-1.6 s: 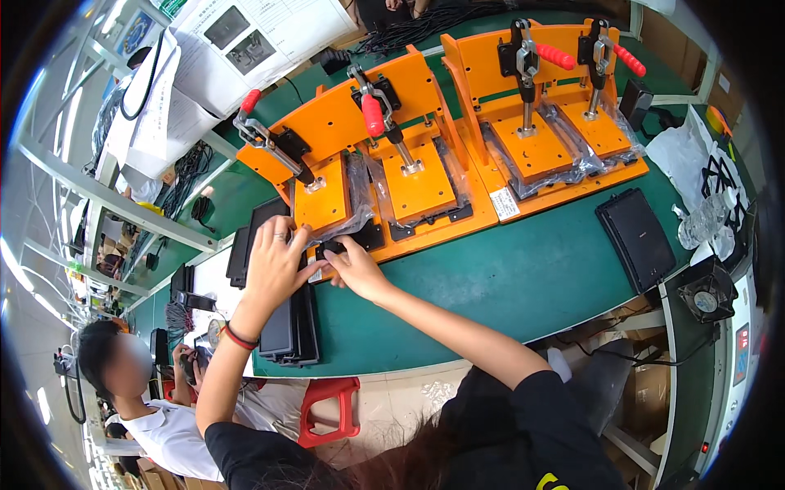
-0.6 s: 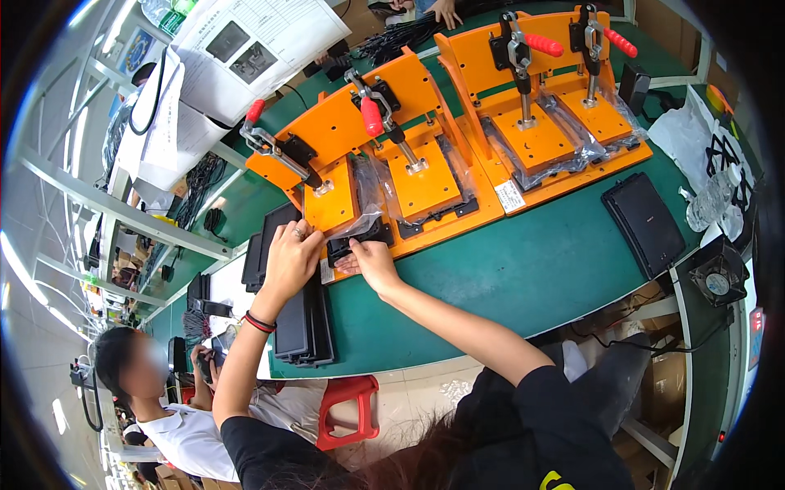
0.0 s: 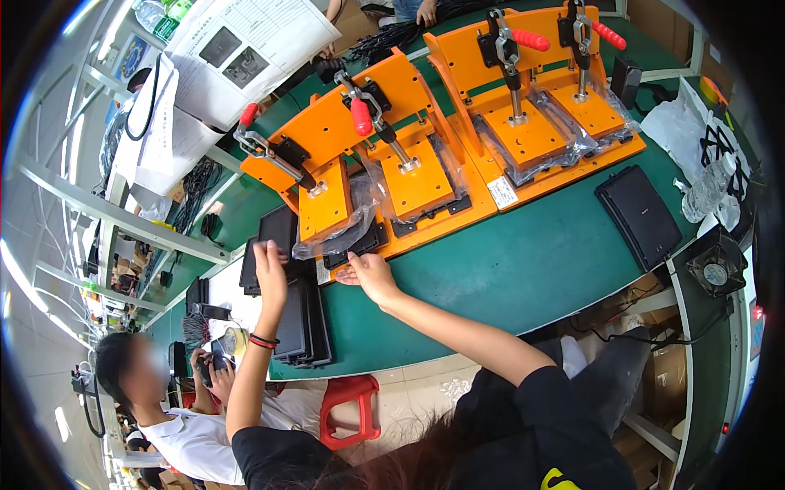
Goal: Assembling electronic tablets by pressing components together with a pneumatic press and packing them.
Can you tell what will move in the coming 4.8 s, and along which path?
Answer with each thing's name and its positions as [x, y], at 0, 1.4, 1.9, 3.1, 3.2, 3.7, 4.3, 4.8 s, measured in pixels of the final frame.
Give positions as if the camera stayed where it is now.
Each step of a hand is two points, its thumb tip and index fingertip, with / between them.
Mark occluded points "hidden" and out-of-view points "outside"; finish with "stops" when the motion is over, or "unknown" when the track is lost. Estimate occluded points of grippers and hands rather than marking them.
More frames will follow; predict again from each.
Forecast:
black tablet assembly: [352, 245] [365, 243] [371, 237] [384, 263] [401, 266] [486, 286] stops
toggle clamp lever with red handle: [249, 115] [249, 115] [249, 115] [249, 115] [249, 115] [249, 115] [249, 115] [282, 185]
left hand: [275, 240]/[284, 248] [319, 249]/[334, 228] [313, 222]/[327, 202] [305, 220]/[317, 200] [310, 220]/[322, 201] [323, 263]/[305, 248] [140, 143]/[170, 109] [319, 159]/[309, 162]
right hand: [349, 250]/[346, 269] [354, 250]/[355, 268] [355, 250]/[357, 268] [402, 279]/[397, 294] [427, 291]/[422, 305] [517, 313]/[509, 331] stops

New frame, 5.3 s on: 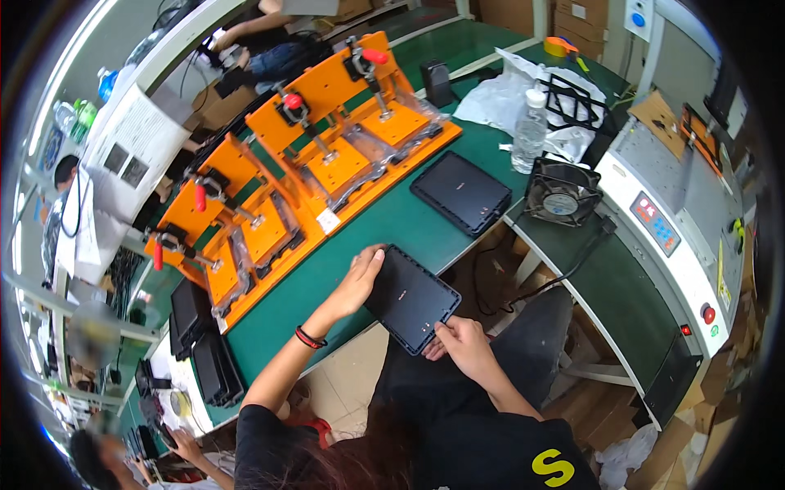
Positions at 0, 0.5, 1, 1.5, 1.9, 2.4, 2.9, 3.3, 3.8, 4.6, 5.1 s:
black tablet assembly: [410, 298] [455, 187] [463, 166] [461, 186] stops
black rectangular tablet frame: hidden hidden hidden hidden hidden hidden hidden hidden hidden [658, 322] [643, 305]
left hand: [379, 250]/[378, 242] [422, 141]/[415, 142] [384, 124]/[420, 133] [409, 160]/[421, 164] [413, 173]/[415, 162] [537, 312]/[563, 312] [577, 321]/[607, 312] [577, 328]/[606, 318] [578, 329]/[606, 319] [644, 336]/[655, 335] [639, 309]/[650, 313]
right hand: [434, 322]/[431, 336] [484, 203]/[479, 223] [498, 204]/[500, 178] [502, 219]/[497, 194] [504, 234]/[503, 205] [617, 425]/[634, 412] unknown

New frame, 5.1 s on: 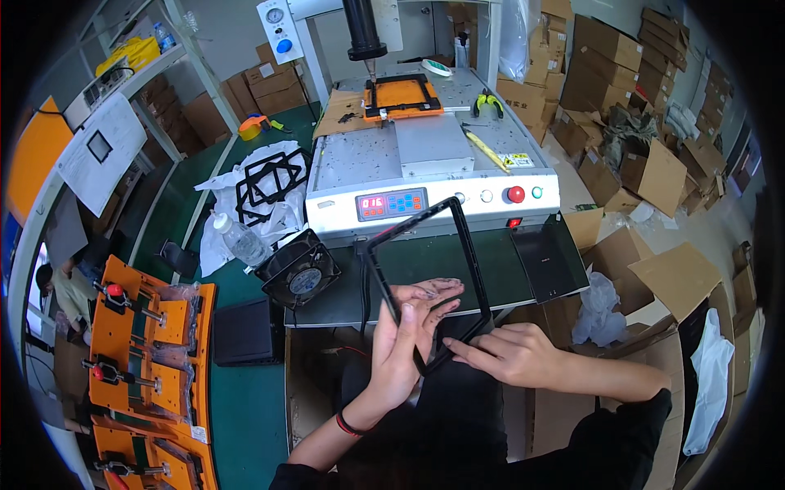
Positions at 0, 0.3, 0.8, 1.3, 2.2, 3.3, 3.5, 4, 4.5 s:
black rectangular tablet frame: [427, 284] [499, 277] [554, 229] [527, 253] [582, 270] [403, 117] [403, 119] [399, 109] [399, 109]
black rectangular tablet frame: [401, 94] [401, 94] [401, 94] [401, 94] [397, 113] [296, 404] [310, 387] [337, 369] [316, 374]
left hand: [413, 304]/[430, 292] [491, 326]/[499, 298] [448, 288]/[429, 255] [423, 266]/[416, 247] [424, 100]/[356, 91] [359, 436]/[271, 421] [374, 429]/[280, 405] [382, 409]/[301, 369] [310, 390]/[273, 366]
right hand: [468, 360]/[459, 341] [489, 354]/[487, 335] [538, 302]/[535, 286] [541, 315]/[538, 301] [570, 330]/[572, 316] [413, 139]/[411, 131] [447, 137]/[448, 117] [535, 222]/[545, 190] [394, 382]/[381, 347]

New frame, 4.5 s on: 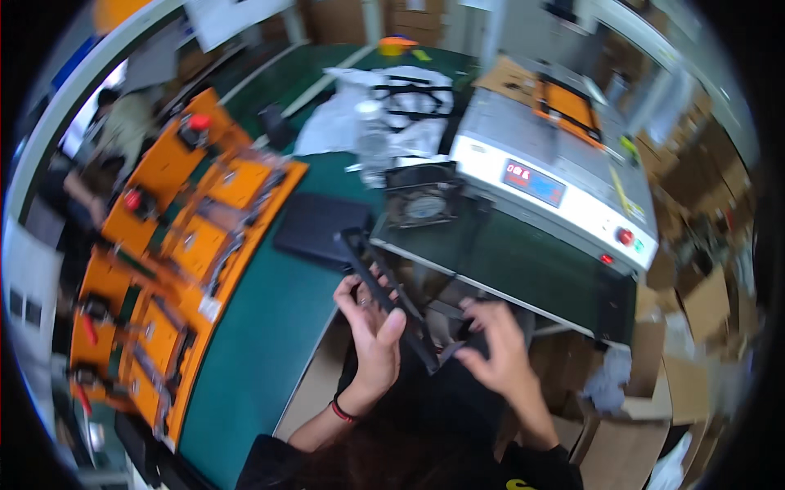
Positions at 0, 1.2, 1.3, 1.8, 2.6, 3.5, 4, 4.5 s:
black rectangular tablet frame: [395, 301] [430, 226] [498, 255] [521, 281] [502, 273] [493, 280] [496, 284] [405, 281]
flat black tablet panel: [616, 309] [616, 309] [616, 309] [616, 307] [501, 273] [492, 280] [495, 284] [405, 281]
left hand: [400, 316]/[356, 274] [361, 215]/[426, 154] [478, 243]/[520, 203] [500, 279]/[523, 232] [480, 279]/[518, 240] [465, 285]/[511, 249] [479, 274]/[476, 245] [384, 270]/[374, 238]
right hand: [465, 343]/[476, 305] [458, 287]/[451, 308] [491, 329]/[473, 345] [597, 335]/[622, 329] [490, 340]/[555, 306] [478, 346]/[542, 311] [515, 316]/[509, 301] [426, 251]/[430, 229]

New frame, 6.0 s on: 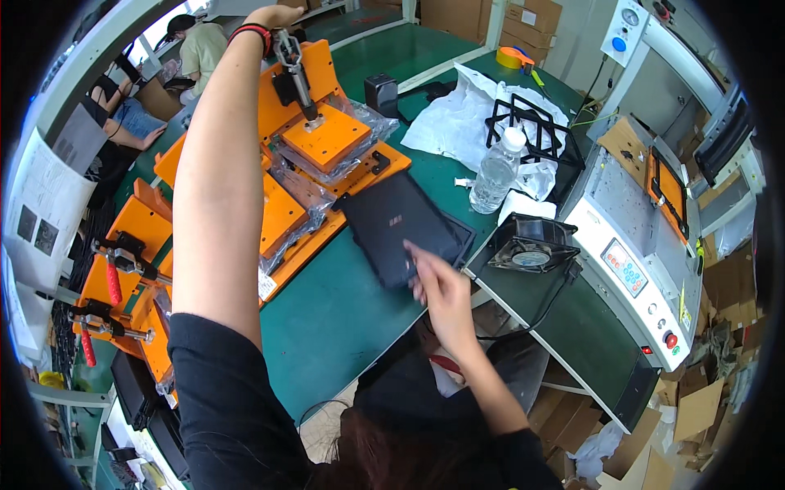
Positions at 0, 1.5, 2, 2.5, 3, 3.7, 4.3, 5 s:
toggle clamp lever with red handle: [277, 17] [266, 33] [266, 33] [266, 33] [266, 33] [266, 33] [269, 33] [317, 68]
black rectangular tablet frame: [400, 228] [350, 177] [356, 167] [350, 174] hidden hidden hidden hidden
flat black tablet panel: [400, 228] [350, 177] [356, 167] [350, 174] hidden hidden hidden hidden
black tablet assembly: hidden hidden hidden hidden [358, 174] [397, 177] [418, 216] [419, 228]
left hand: [295, 12]/[280, 26] [331, 170]/[333, 164] [336, 164]/[327, 164] [290, 169]/[304, 173] [285, 135]/[306, 127] [274, 141]/[290, 134] [305, 13]/[266, 31] outside
right hand: [419, 264]/[407, 248] [359, 154]/[352, 154] [363, 154]/[365, 160] [362, 153]/[363, 161] [362, 157]/[367, 164] [427, 174]/[429, 185] [454, 234]/[468, 224] [448, 274]/[473, 241]

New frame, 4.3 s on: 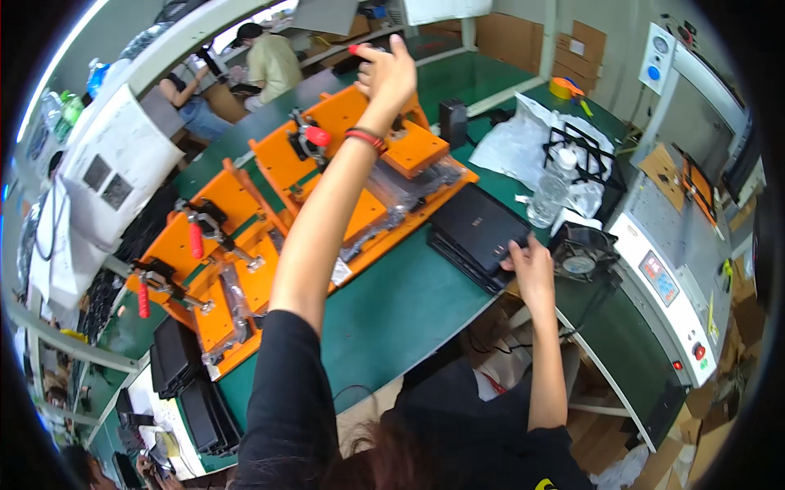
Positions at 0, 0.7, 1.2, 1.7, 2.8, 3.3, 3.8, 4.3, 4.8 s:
toggle clamp lever with red handle: [363, 50] [414, 86] [430, 97] [390, 91] hidden hidden hidden [420, 94] [420, 94]
left hand: [396, 38]/[359, 48] [426, 6]/[437, 12] [453, 96]/[422, 104] [418, 86]/[391, 94] [431, 68]/[418, 75] unknown
right hand: [513, 241]/[525, 234] [510, 271]/[532, 243] [486, 359]/[489, 355] [484, 377]/[483, 382] [532, 372]/[535, 367] unknown

